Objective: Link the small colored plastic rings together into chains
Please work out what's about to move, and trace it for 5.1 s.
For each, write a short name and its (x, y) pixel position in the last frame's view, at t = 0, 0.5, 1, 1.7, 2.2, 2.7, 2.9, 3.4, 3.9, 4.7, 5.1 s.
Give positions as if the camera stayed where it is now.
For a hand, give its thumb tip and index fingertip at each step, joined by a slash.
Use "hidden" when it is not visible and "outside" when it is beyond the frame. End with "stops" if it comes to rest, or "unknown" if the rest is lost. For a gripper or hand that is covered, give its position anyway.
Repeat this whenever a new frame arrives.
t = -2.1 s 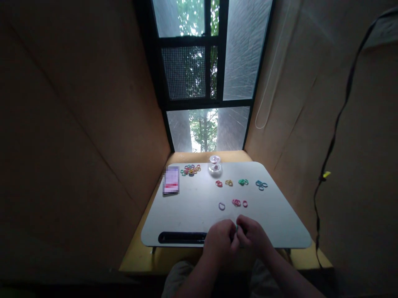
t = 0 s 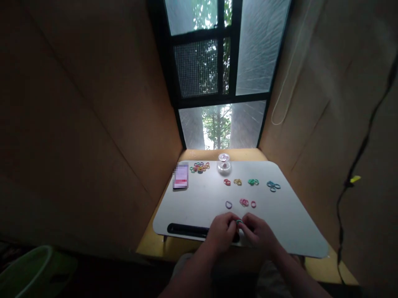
small green plastic ring: (239, 221) (242, 221) (241, 224) (242, 224) (262, 188) (260, 184) (259, 182) (259, 182) (259, 182) hidden hidden
small green plastic ring: hidden hidden hidden hidden hidden hidden hidden hidden hidden (198, 172) (228, 219)
left hand: (236, 224)/(242, 225) (240, 226)/(238, 226) (238, 221)/(236, 223) (240, 223)/(237, 224) (238, 223)/(237, 225) (237, 223)/(237, 225) (237, 223)/(237, 224) (229, 211)/(229, 208) (199, 175)/(198, 172) (195, 177)/(198, 175) (229, 219)/(225, 218)
right hand: (241, 224)/(247, 231) (243, 223)/(248, 229) (243, 223)/(246, 230) (244, 223)/(245, 229) (261, 187)/(261, 192) (255, 181)/(258, 183) (261, 191)/(262, 198) (268, 214)/(271, 218) (269, 213)/(271, 219) (270, 213)/(269, 217) (265, 216)/(265, 220)

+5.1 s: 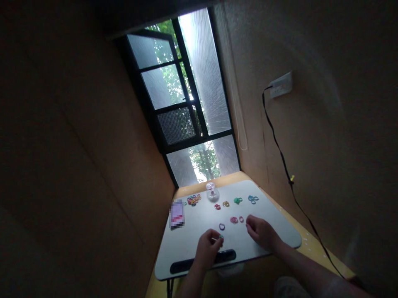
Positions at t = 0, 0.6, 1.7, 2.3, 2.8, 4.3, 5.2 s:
small green plastic ring: (221, 238) (229, 237) (232, 241) stops
left hand: (221, 237)/(219, 238) (232, 239)/(227, 238) (230, 243)/(232, 243) (231, 248)/(233, 243) (232, 247)/(233, 245) (232, 246)/(233, 248) (232, 246)/(233, 248)
right hand: (247, 224)/(248, 228) (232, 237)/(233, 240) (235, 242)/(238, 246) stops

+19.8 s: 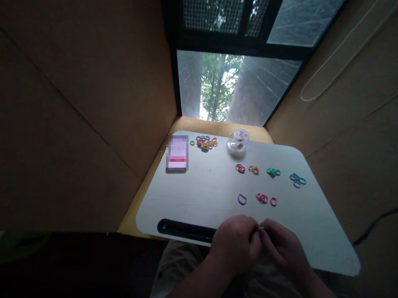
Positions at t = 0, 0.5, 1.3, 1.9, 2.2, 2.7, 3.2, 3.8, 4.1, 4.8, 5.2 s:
left hand: (258, 236)/(258, 237) (256, 233)/(259, 232) (253, 230)/(252, 230) (253, 233)/(251, 234) (252, 234)/(250, 236) (254, 236)/(252, 237) stops
right hand: (260, 233)/(262, 241) (259, 231)/(261, 240) (261, 230)/(264, 239) (263, 234)/(266, 241) (263, 235)/(266, 243) (264, 236)/(265, 242) (264, 236)/(266, 243) (265, 236)/(265, 242) (265, 237)/(268, 245) (265, 237)/(269, 246) (265, 236)/(266, 243)

